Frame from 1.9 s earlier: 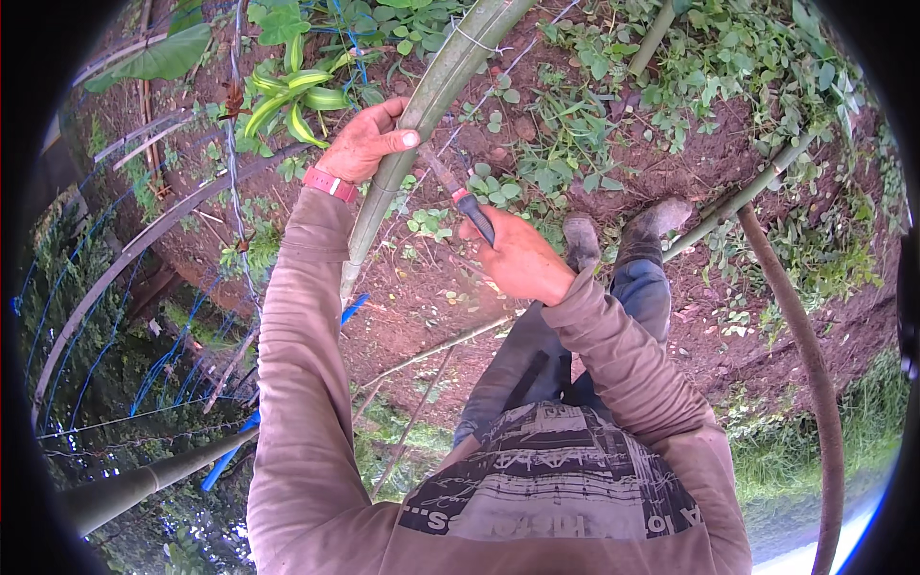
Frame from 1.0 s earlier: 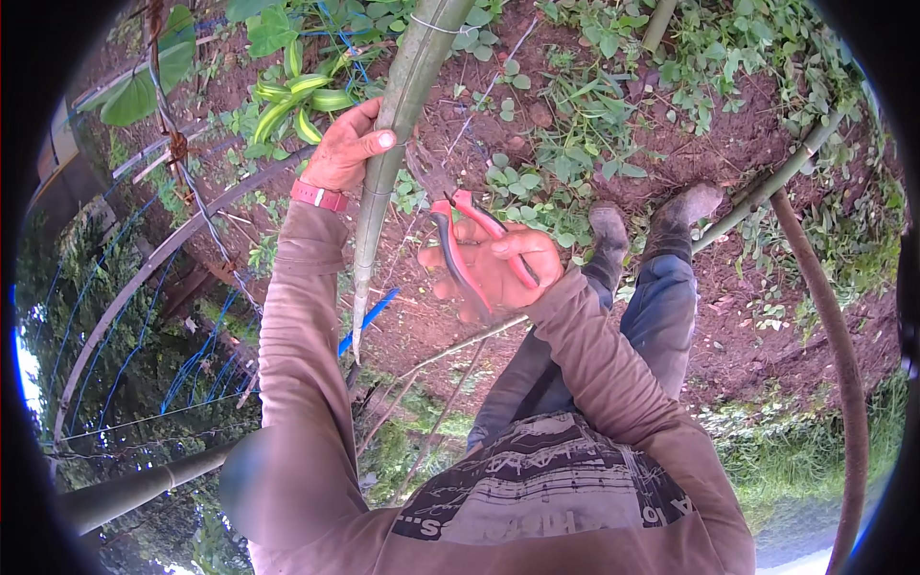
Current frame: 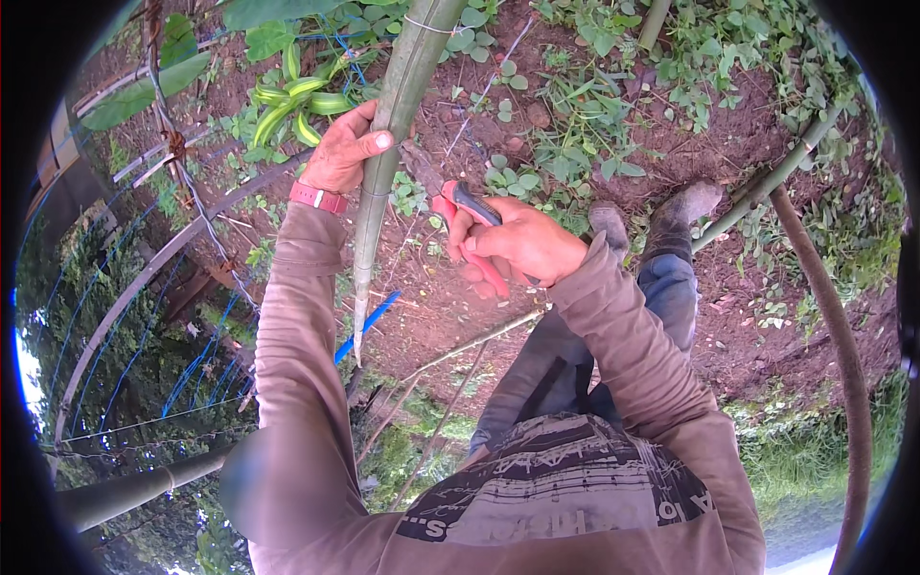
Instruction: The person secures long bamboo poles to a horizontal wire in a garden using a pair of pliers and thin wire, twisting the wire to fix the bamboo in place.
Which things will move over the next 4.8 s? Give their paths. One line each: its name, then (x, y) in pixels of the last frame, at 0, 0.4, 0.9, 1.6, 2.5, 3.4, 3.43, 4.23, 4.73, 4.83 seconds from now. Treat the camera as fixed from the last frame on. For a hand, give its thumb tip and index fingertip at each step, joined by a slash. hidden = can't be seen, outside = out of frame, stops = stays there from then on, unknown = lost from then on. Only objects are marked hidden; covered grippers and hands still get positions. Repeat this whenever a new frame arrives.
red and black handled pliers: (448, 200) (456, 190) (450, 206) (454, 205) (431, 204) (520, 230) (541, 232) (647, 290) (682, 270) (686, 273)
left hand: (387, 135)/(404, 109) (389, 130)/(407, 105) (385, 132)/(402, 107) (385, 133)/(403, 109) (386, 133)/(406, 107) (338, 111)/(382, 109) (337, 113)/(377, 109) (714, 66)/(694, 74) (596, 135)/(595, 135) (596, 130)/(595, 131)
right hand: (477, 250)/(459, 242) (493, 234)/(483, 204) (497, 240)/(440, 215) (500, 239)/(452, 219) (448, 257)/(446, 240) (530, 270)/(528, 242) (548, 277)/(547, 249) (638, 320)/(648, 294) (665, 307)/(679, 280) (668, 308)/(685, 282)

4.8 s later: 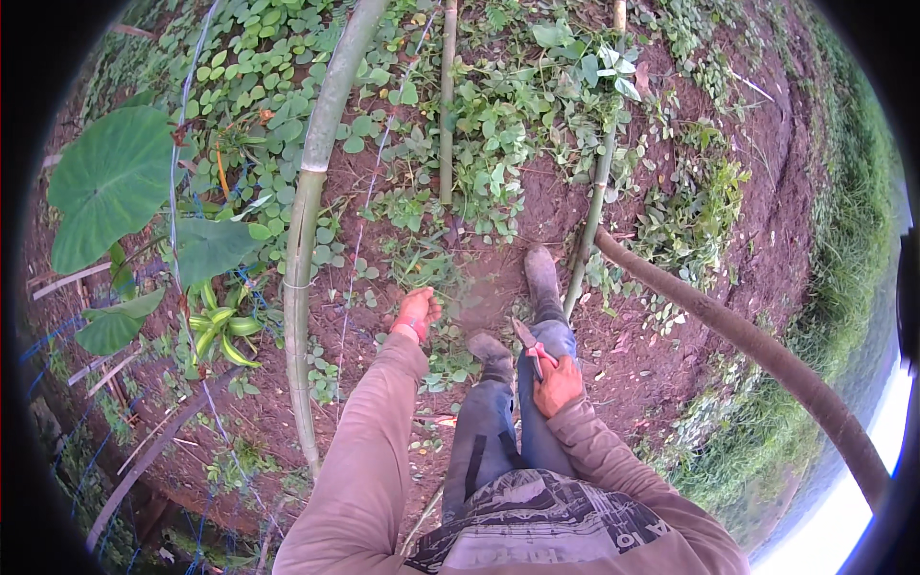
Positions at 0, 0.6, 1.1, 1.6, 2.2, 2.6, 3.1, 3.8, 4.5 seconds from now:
red and black handled pliers: (536, 351) (537, 333) (550, 241) hidden hidden hidden hidden hidden (374, 470)
left hand: (433, 287)/(433, 288) (479, 222)/(484, 220) (450, 444)/(448, 438) (582, 446)/(578, 445) (527, 449)/(517, 448) (556, 439)/(559, 433) (464, 537)/(461, 534) (462, 519)/(465, 515) (419, 549)/(417, 545)
right hand: (538, 382)/(538, 357) (546, 356)/(545, 343) (562, 253)/(563, 223) (518, 222)/(515, 216) (379, 346)/(382, 340) (373, 397)/(371, 390) (352, 463)/(352, 458) (367, 470)/(364, 462) (375, 476)/(368, 465)

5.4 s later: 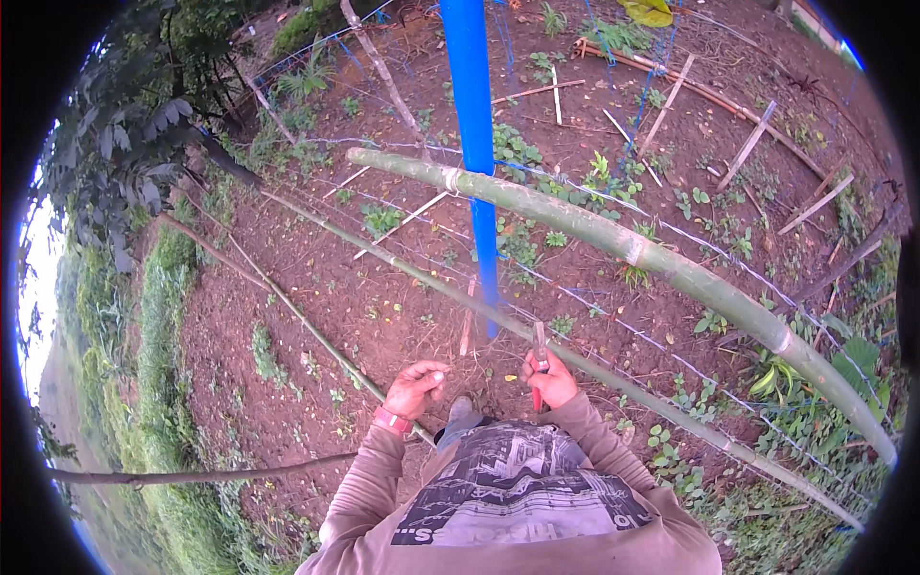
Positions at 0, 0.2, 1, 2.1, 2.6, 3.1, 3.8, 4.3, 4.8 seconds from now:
red and black handled pliers: (539, 362) (494, 337) (534, 368) hidden hidden hidden hidden hidden hidden
short piece of thin wire: (448, 372) (455, 336) (442, 152) hidden hidden hidden hidden hidden hidden
left hand: (441, 377)/(447, 371) (434, 340)/(440, 329) (401, 193)/(403, 174) (390, 206)/(384, 191) (643, 287)/(666, 259) (657, 274)/(687, 241) (652, 250)/(673, 213) (754, 282)/(765, 253) (788, 281)/(806, 261)
right hand: (528, 379)/(526, 364) (484, 355)/(476, 323) (517, 379)/(527, 371) (520, 407)/(526, 406) (545, 428)/(546, 429) (561, 452)/(557, 451) (574, 457)/(573, 456) (579, 469)/(577, 468) (545, 506)/(546, 497)

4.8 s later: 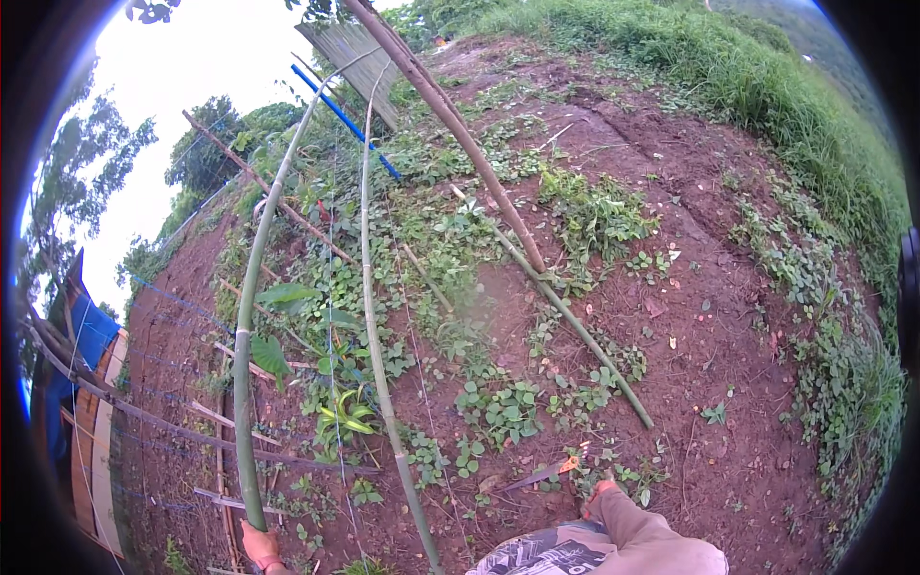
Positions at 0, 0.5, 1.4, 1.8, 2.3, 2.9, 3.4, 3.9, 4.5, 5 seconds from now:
left hand: (271, 529)/(252, 526) (268, 523)/(251, 515) (277, 526)/(267, 518) (282, 526)/(271, 518) (281, 524)/(264, 519) (285, 518)/(265, 512) (275, 520)/(258, 518) (283, 506)/(267, 504) (270, 470)/(244, 468) (501, 418)/(503, 424)
right hand: (592, 486)/(586, 491) (641, 500)/(645, 499) (648, 506)/(650, 502) (650, 499)/(651, 494) (653, 504)/(652, 494) (659, 494)/(657, 490) (648, 508)/(650, 502) (676, 485)/(670, 478) (632, 466)/(636, 461) (604, 435)/(603, 432)

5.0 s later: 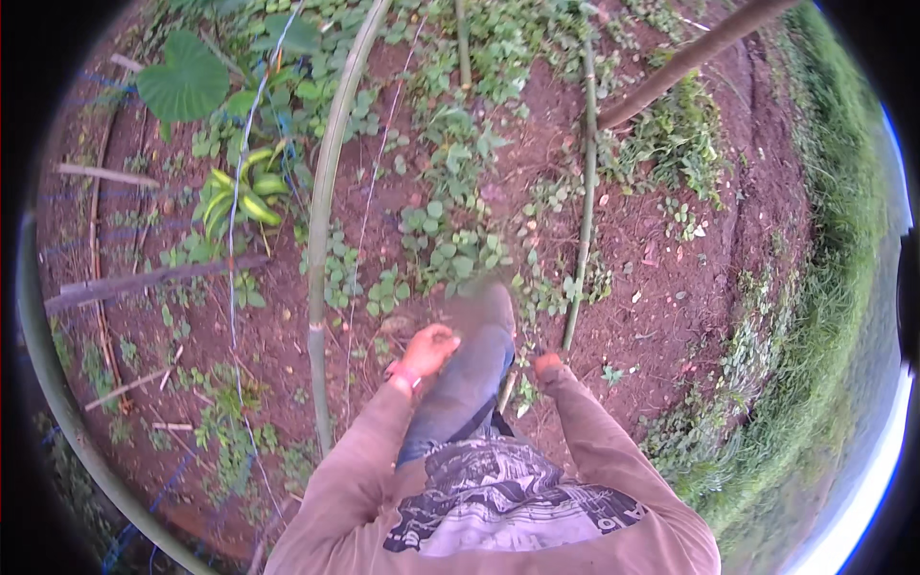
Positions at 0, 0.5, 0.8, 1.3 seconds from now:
red and black handled pliers: (539, 354) (486, 323) (423, 347) (452, 264)
left hand: (459, 341)/(453, 337) (469, 314)/(469, 317) (438, 333)/(431, 335) (462, 259)/(456, 259)
right hand: (534, 373)/(532, 364) (506, 323)/(505, 320) (607, 346)/(606, 344) (670, 307)/(665, 306)

